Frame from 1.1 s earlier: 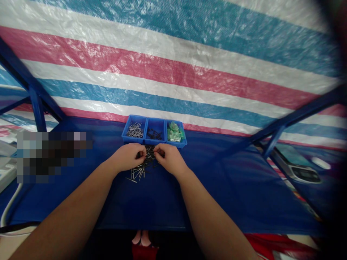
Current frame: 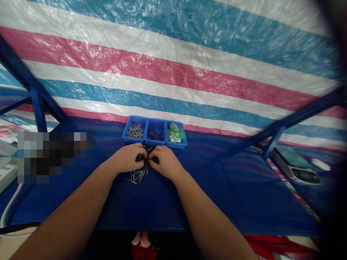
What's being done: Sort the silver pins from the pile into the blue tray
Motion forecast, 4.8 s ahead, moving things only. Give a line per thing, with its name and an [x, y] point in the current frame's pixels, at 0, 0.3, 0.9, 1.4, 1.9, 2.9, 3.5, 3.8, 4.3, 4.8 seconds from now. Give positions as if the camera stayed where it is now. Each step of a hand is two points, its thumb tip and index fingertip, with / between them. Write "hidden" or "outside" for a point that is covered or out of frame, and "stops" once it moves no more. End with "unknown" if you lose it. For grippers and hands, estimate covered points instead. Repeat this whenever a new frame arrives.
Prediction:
left hand: [142, 160]/[146, 159] [143, 159]/[146, 158] [144, 162]/[146, 160] [144, 156]/[145, 157] [146, 154]/[147, 152] [145, 158]/[144, 160] [149, 153]/[149, 154] [148, 154]/[148, 154] [138, 140]/[138, 137] [145, 157]/[147, 157]
right hand: [150, 161]/[150, 159] [152, 158]/[152, 159] [159, 144]/[159, 142] [152, 162]/[150, 159] [155, 153]/[154, 154] [153, 158]/[152, 157] [154, 154]/[152, 155] [156, 152]/[154, 154] [157, 152]/[156, 150] [156, 163]/[152, 161]

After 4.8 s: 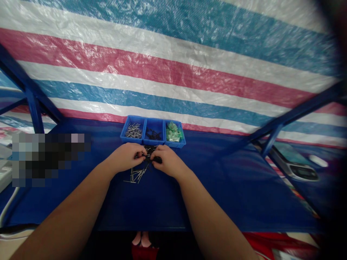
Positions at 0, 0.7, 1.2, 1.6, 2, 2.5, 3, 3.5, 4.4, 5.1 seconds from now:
left hand: [143, 157]/[145, 157] [144, 160]/[147, 160] [145, 154]/[146, 154] [148, 152]/[147, 151] [141, 155]/[143, 152] [137, 155]/[139, 153] [135, 152]/[138, 152] [137, 149]/[138, 149] [145, 147]/[145, 146] [141, 146]/[140, 147]
right hand: [155, 162]/[151, 161] [158, 158]/[155, 159] [154, 147]/[155, 138] [152, 153]/[152, 152] [154, 145]/[156, 134] [150, 156]/[150, 153] [152, 154]/[151, 155] [154, 149]/[152, 150] [148, 153]/[148, 149] [151, 149]/[153, 147]

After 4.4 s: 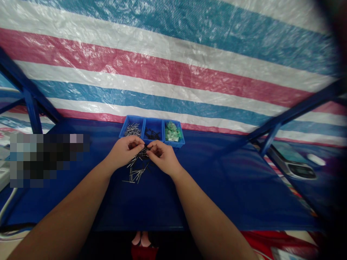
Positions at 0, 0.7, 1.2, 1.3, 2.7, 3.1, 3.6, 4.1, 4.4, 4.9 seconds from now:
left hand: [144, 147]/[144, 146] [140, 146]/[139, 147] [137, 152]/[136, 153] [136, 151]/[136, 153] [139, 145]/[138, 145] [140, 157]/[139, 156] [139, 157]/[138, 158] [133, 153]/[133, 155] [135, 149]/[135, 152] [138, 149]/[138, 151]
right hand: [147, 153]/[147, 148] [150, 149]/[152, 147] [150, 151]/[149, 152] [150, 152]/[148, 152] [154, 148]/[156, 133] [150, 162]/[147, 158] [150, 162]/[147, 162] [149, 162]/[149, 161] [150, 158]/[148, 159] [153, 153]/[152, 151]

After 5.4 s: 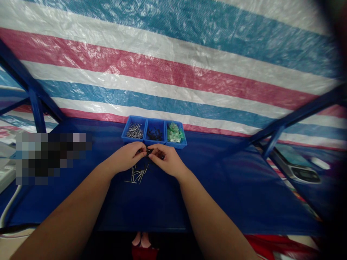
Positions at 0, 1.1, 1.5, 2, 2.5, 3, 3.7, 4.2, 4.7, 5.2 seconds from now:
left hand: [146, 153]/[145, 154] [142, 155]/[142, 156] [131, 157]/[134, 158] [131, 160]/[135, 160] [133, 157]/[135, 159] [131, 158]/[136, 155] [132, 154]/[136, 152] [140, 159]/[142, 156] [133, 134]/[125, 131] [132, 161]/[133, 160]
right hand: [150, 156]/[147, 149] [153, 152]/[153, 140] [152, 165]/[147, 163] [150, 164]/[149, 163] [154, 153]/[154, 154] [156, 146]/[161, 131] [151, 156]/[147, 152] [146, 159]/[144, 157] [150, 157]/[147, 152] [151, 163]/[149, 161]

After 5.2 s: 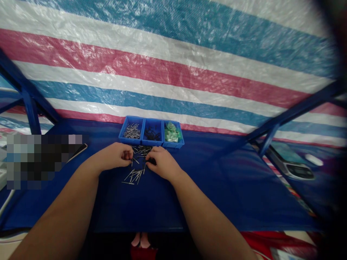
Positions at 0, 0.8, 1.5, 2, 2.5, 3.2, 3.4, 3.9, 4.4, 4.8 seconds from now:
left hand: [129, 162]/[130, 161] [134, 154]/[134, 154] [145, 154]/[143, 154] [140, 154]/[140, 150] [134, 157]/[135, 155] [132, 156]/[133, 158] [138, 150]/[137, 153] [138, 146]/[137, 148] [142, 152]/[142, 152] [144, 154]/[142, 152]
right hand: [148, 163]/[147, 161] [152, 157]/[152, 158] [146, 157]/[145, 153] [152, 148]/[154, 135] [153, 160]/[152, 160] [150, 160]/[149, 159] [150, 159]/[149, 159] [153, 154]/[152, 154] [151, 150]/[149, 143] [146, 157]/[148, 156]

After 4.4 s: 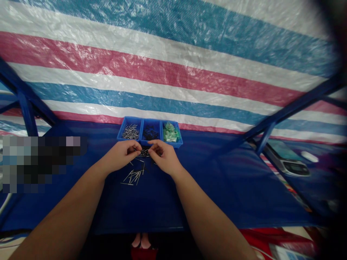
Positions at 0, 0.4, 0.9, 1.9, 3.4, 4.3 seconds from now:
left hand: [140, 152]/[140, 152] [142, 155]/[140, 152] [136, 151]/[135, 149] [135, 163]/[137, 165] [144, 157]/[143, 156] [144, 146]/[145, 146]
right hand: [149, 151]/[147, 143] [145, 157]/[146, 156] [151, 154]/[150, 151] [155, 162]/[152, 162] [145, 161]/[144, 158] [178, 146]/[178, 145]

